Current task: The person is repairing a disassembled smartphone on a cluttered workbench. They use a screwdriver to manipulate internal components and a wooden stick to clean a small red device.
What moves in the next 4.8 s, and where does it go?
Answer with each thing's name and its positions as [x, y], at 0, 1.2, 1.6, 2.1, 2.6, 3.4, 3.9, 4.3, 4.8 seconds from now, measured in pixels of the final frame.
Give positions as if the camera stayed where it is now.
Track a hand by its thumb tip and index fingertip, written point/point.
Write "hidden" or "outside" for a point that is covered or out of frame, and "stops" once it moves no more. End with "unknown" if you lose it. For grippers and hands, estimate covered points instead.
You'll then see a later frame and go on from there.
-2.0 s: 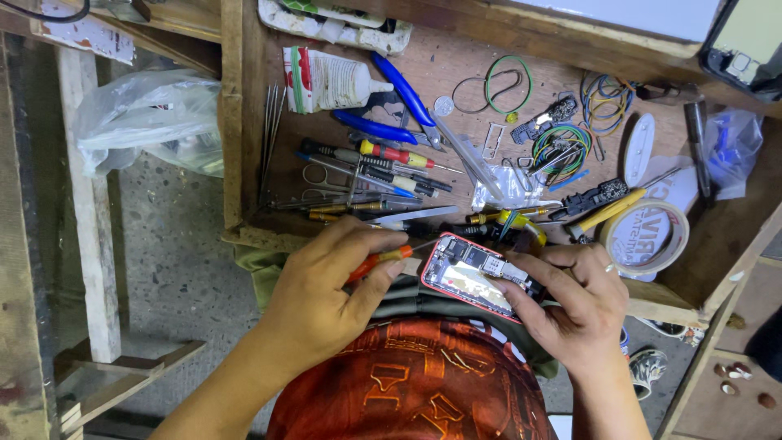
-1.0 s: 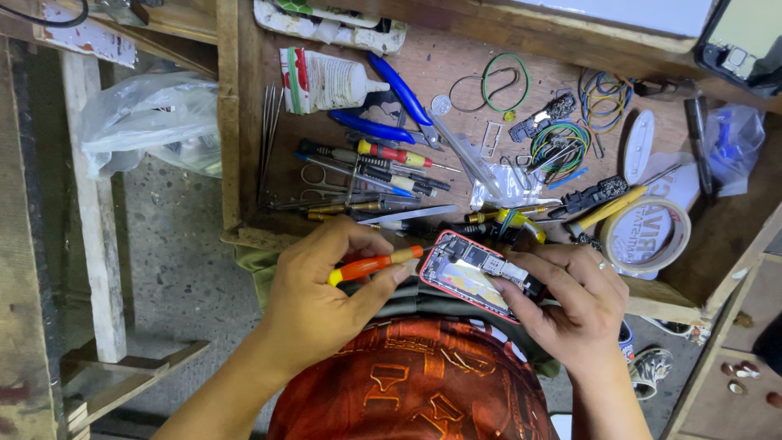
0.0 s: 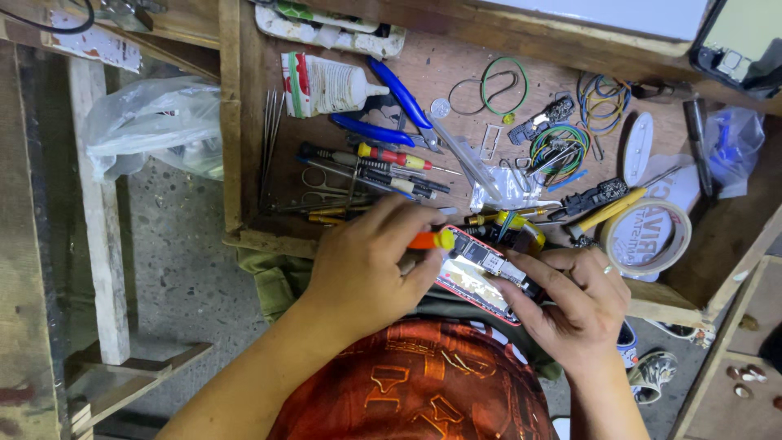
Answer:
left hand: [441, 256]/[436, 214] [433, 268]/[459, 224] [433, 267]/[459, 220] stops
right hand: [497, 279]/[517, 253] [498, 288]/[519, 269] [500, 285]/[521, 268] [500, 283]/[525, 267] [500, 285]/[524, 267] [496, 287]/[524, 266] [499, 285]/[524, 262] stops

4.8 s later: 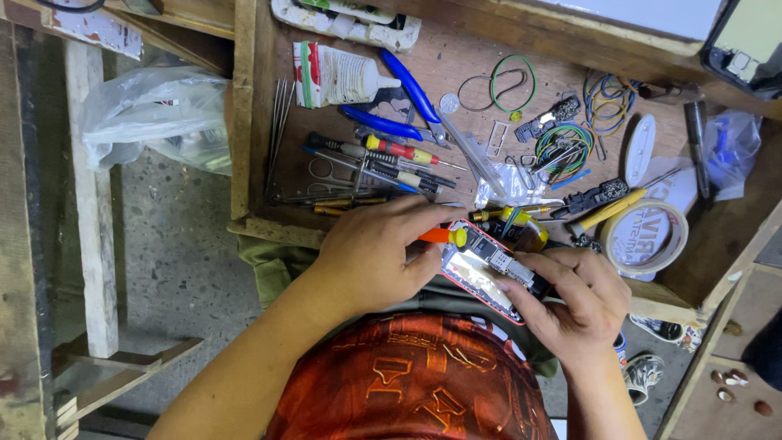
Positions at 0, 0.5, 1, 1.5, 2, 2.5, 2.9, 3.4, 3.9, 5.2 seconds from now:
orange screwdriver with yellow cap: [439, 235] [442, 251] [443, 251] [468, 234] [443, 278] [427, 297] [423, 298] [422, 299] [421, 300] [431, 221]
left hand: [438, 253]/[460, 212] [434, 262]/[465, 240] [444, 265]/[461, 242] [462, 255]/[462, 231] [439, 288]/[450, 263] [428, 300]/[452, 265] [435, 287]/[447, 264] [435, 288]/[447, 263] [439, 286]/[446, 262] [456, 239]/[413, 209]
right hand: [501, 278]/[529, 255] [502, 273]/[530, 252] [504, 276]/[528, 251] [503, 276]/[526, 253] [503, 279]/[526, 249] [498, 290]/[529, 270] [493, 273]/[517, 242] [501, 271]/[519, 244] [492, 275]/[514, 255] [493, 272]/[512, 254]

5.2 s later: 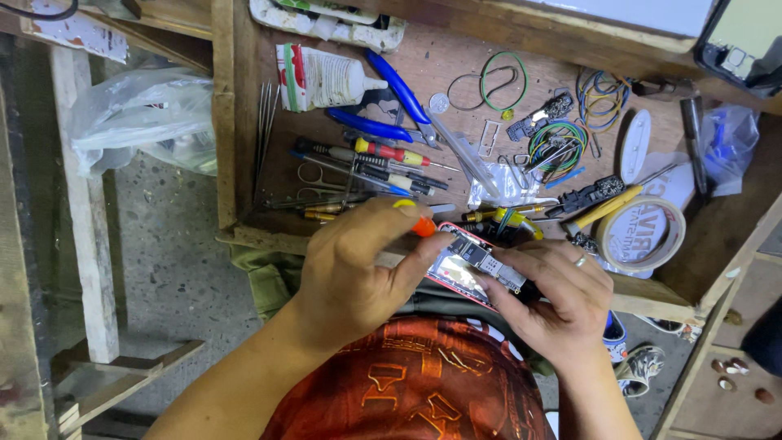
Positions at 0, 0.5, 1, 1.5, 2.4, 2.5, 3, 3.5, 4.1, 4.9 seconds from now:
orange screwdriver with yellow cap: [419, 222] [424, 226] [443, 230] [460, 257] [429, 251] [426, 251] [409, 241] stops
left hand: [446, 240]/[399, 212] [448, 239]/[408, 222] [433, 244]/[447, 214] [441, 252]/[439, 241] [434, 260]/[447, 229] [435, 258]/[446, 231] [422, 251]/[443, 224] stops

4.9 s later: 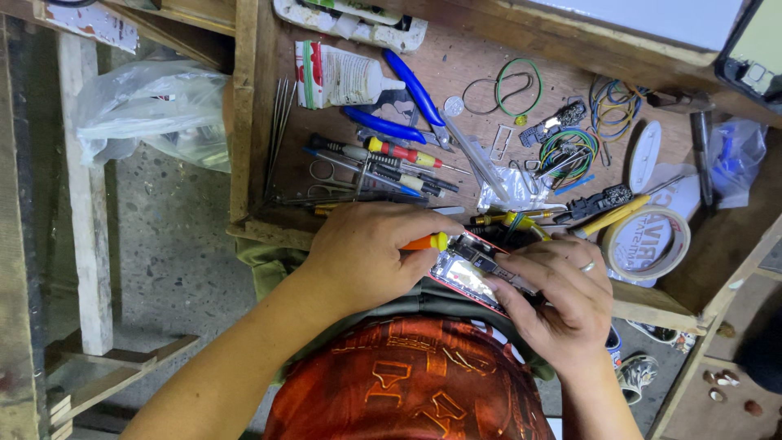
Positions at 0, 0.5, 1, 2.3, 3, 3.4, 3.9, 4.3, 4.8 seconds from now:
orange screwdriver with yellow cap: [423, 243] [422, 243] [421, 240] [409, 234] [364, 238] [366, 275] [205, 9] [344, 145] [367, 147]
red smartphone housing: [477, 273] [477, 275] [477, 274] [490, 259] [484, 246] [483, 257] [482, 250] stops
phone logic board: [491, 264] [489, 272] [515, 252] [502, 252] [459, 177] [472, 200] outside outside outside
left hand: [434, 252]/[457, 225] [435, 251]/[455, 226] [434, 250]/[453, 225] [452, 242]/[452, 215] [413, 208]/[417, 186] [411, 218]/[421, 214] outside [379, 130]/[375, 101] [393, 151]/[385, 124]
right hand: [487, 280]/[507, 258] [505, 283]/[506, 276] [520, 266]/[540, 242] [515, 271]/[525, 244] [520, 264]/[550, 213] [518, 260]/[538, 218] [511, 262]/[533, 223] [508, 265]/[526, 228] [500, 310]/[545, 260]

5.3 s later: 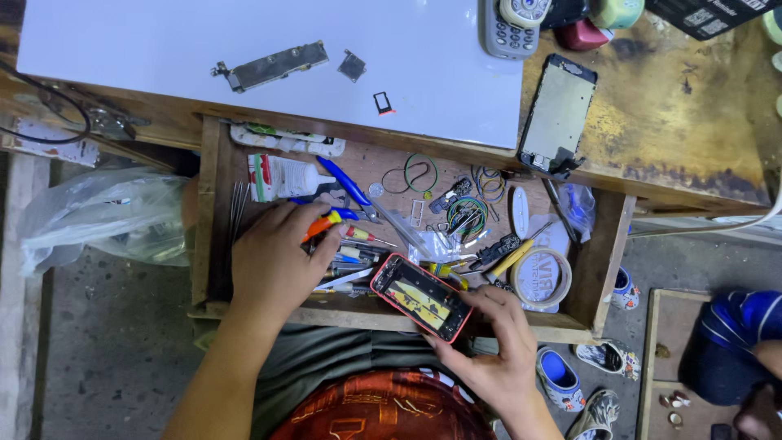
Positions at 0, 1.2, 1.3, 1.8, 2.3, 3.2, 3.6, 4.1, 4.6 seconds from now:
orange screwdriver with yellow cap: [318, 227] [300, 246] stops
red smartphone housing: [422, 298] [408, 287] [408, 286] [416, 294] [415, 292] [462, 269] [455, 253] [446, 248] [444, 248]
black phone screen assembly: [557, 116] [557, 116] [557, 116] [557, 116] [557, 116] [557, 116] [596, 75] [402, 258] [352, 289]
left hand: [341, 227]/[325, 203] [378, 269]/[389, 244] [380, 270]/[390, 245] [385, 279]/[397, 258] [382, 274]/[393, 255] [542, 189]/[581, 169] [560, 114]/[620, 81] [380, 199]/[386, 193] [351, 221]/[350, 217]
right hand: [433, 334]/[468, 296] [447, 285]/[432, 275] [447, 285]/[433, 275] [438, 287]/[442, 293] [435, 284]/[433, 283] [502, 246]/[466, 220] [491, 243]/[449, 222] [498, 246]/[454, 226] [496, 246]/[446, 227]

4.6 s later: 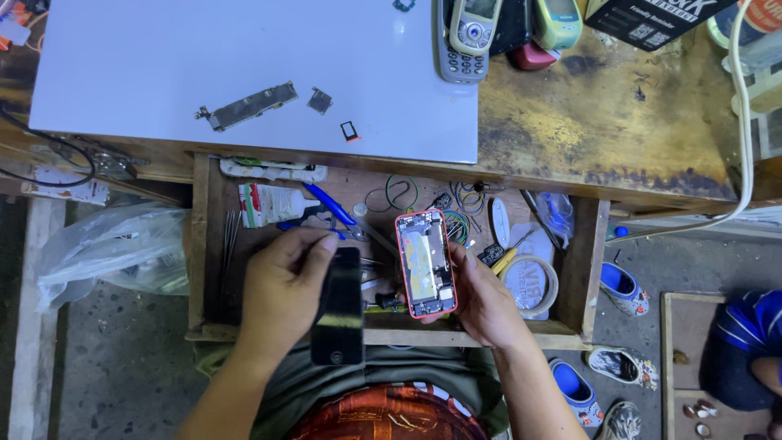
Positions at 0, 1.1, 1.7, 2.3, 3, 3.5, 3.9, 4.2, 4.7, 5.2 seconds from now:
red smartphone housing: [425, 263] [425, 275] [419, 287] [418, 290] [409, 298] [406, 294] [403, 282] [417, 266] [400, 280] [375, 268]
black phone screen assembly: [338, 306] [423, 274] [419, 286] [420, 290] [409, 299] [407, 294] [405, 282] [419, 266] [401, 280] [376, 267]
left hand: [333, 241]/[333, 239] [414, 218]/[404, 215] [400, 249]/[403, 265] [386, 257]/[391, 279] [392, 254]/[394, 272] [368, 269]/[355, 299] [354, 255]/[365, 276] [360, 265]/[376, 281] [351, 262]/[375, 277] [322, 243]/[342, 259]
right hand: [471, 258]/[427, 244] [453, 276]/[422, 254] [437, 276]/[413, 270] [437, 277]/[417, 282] [431, 284]/[414, 299] [460, 270]/[433, 289] [450, 282]/[445, 309] [465, 274]/[457, 303] [447, 285]/[442, 310] [471, 271]/[490, 258]

